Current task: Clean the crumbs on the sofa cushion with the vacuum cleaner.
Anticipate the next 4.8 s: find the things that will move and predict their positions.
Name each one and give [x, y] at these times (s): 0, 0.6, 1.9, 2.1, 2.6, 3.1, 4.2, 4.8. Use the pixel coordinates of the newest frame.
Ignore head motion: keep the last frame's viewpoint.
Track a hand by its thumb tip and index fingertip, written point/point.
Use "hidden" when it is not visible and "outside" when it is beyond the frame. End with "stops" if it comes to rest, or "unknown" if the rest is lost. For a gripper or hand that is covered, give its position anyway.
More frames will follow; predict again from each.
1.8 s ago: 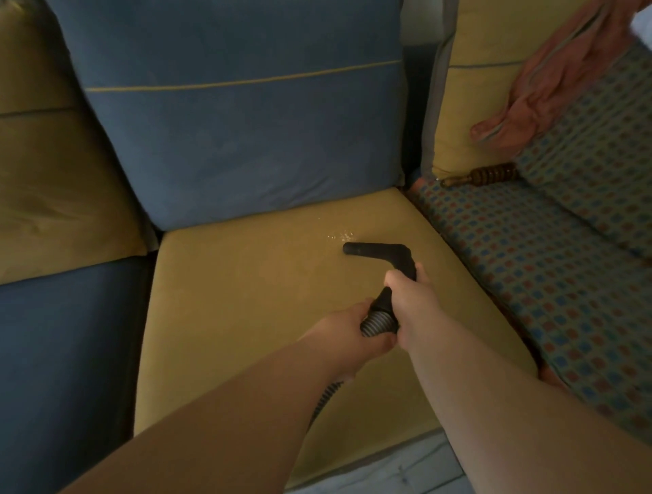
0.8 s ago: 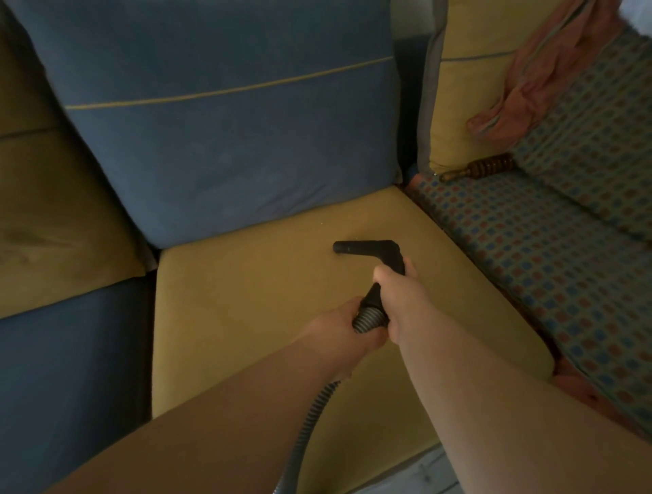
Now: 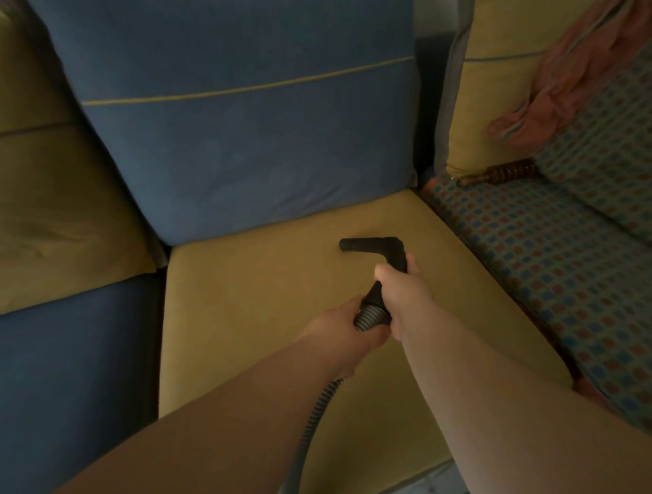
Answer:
gray ribbed vacuum hose with black nozzle handle: [375, 295] [387, 283] [345, 292] [362, 306] [485, 338] [430, 349] [411, 285] [346, 250]
left hand: [384, 328]/[375, 304] [396, 309]/[385, 291] [364, 318]/[343, 309] [383, 337]/[357, 319] [511, 382]/[478, 353] [451, 393]/[424, 368] [429, 313]/[410, 304] [354, 268]/[342, 261]
right hand: [377, 272]/[408, 253] [392, 258]/[427, 244] [341, 266]/[365, 239] [357, 278]/[380, 249] [485, 312]/[508, 286] [433, 321]/[466, 294] [413, 261]/[443, 246] [347, 227]/[377, 214]

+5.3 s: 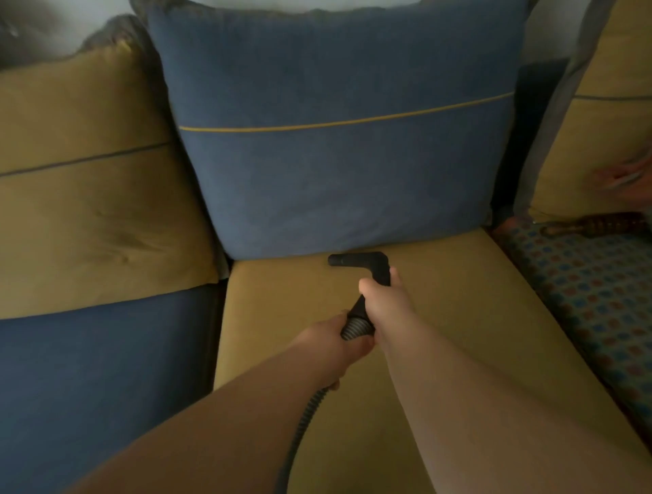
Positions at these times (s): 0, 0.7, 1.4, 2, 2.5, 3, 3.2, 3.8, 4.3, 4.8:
gray ribbed vacuum hose with black nozzle handle: [361, 308] [497, 408] outside outside outside outside outside outside outside outside
left hand: [372, 337]/[360, 327] [526, 464]/[495, 430] outside outside outside outside outside outside outside unknown
right hand: [363, 287]/[389, 269] [501, 374]/[535, 355] outside/[470, 474] outside outside outside outside outside outside unknown

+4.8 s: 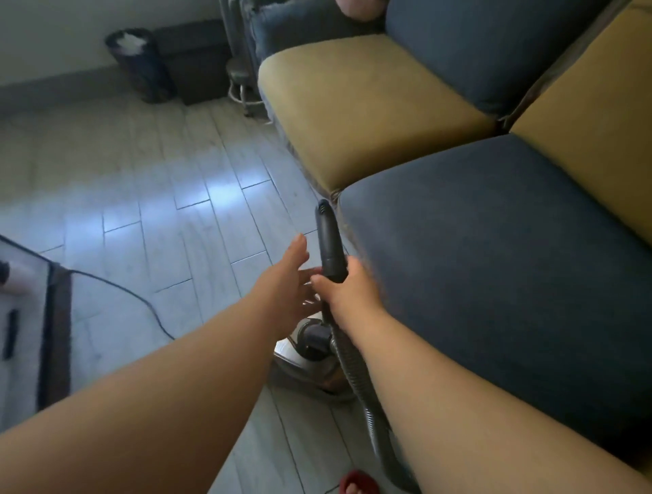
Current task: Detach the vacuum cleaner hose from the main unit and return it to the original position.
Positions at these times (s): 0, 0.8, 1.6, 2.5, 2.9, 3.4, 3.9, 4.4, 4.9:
gray ribbed vacuum hose with black nozzle handle: [334, 267] [227, 292] [238, 312] [238, 317] [234, 323] [238, 325] [234, 337] [181, 322] [75, 261]
silver canister vacuum cleaner with red buttons: [311, 354] [311, 354] [311, 354] [311, 354] [311, 354] [300, 334] [299, 339] [261, 324] [170, 262]
left hand: [304, 238]/[315, 257] [232, 275]/[232, 278] [234, 295]/[240, 294] [235, 301]/[243, 298] [230, 305]/[241, 305] [233, 304]/[238, 299] [230, 317]/[235, 309] [175, 306]/[182, 300] [64, 248]/[74, 247]
right hand: [314, 273]/[330, 259] [216, 299]/[229, 288] [269, 294]/[270, 277] [250, 300]/[270, 284] [255, 302]/[271, 280] [264, 329]/[265, 299] [276, 324]/[263, 295] [229, 305]/[215, 280] [124, 242]/[105, 222]

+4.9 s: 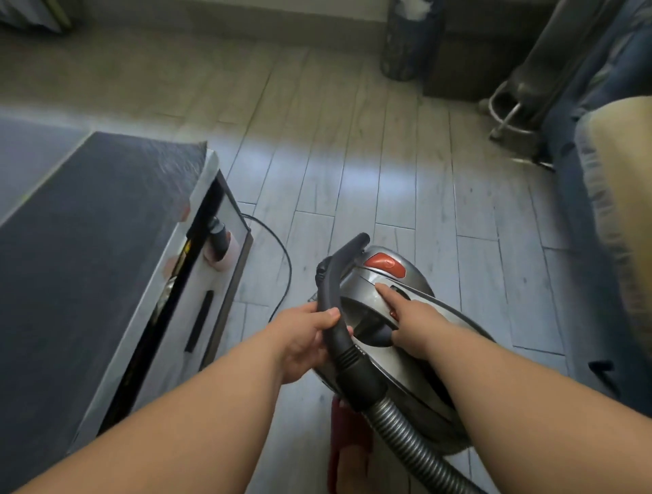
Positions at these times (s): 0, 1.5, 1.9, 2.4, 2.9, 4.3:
gray ribbed vacuum hose with black nozzle handle: [339, 340] [290, 240] [298, 233] [321, 327] [328, 338] [322, 327]
silver canister vacuum cleaner with red buttons: [402, 351] [330, 247] [325, 252] stops
left hand: [336, 315]/[341, 312] [279, 223]/[286, 219] [289, 225]/[293, 219] [308, 318]/[292, 298] [317, 329]/[313, 312] [312, 312]/[298, 306]
right hand: [394, 329]/[376, 279] [291, 210]/[294, 214] [289, 239]/[289, 213] [314, 333]/[307, 295] [322, 345]/[317, 308] [312, 337]/[322, 298]

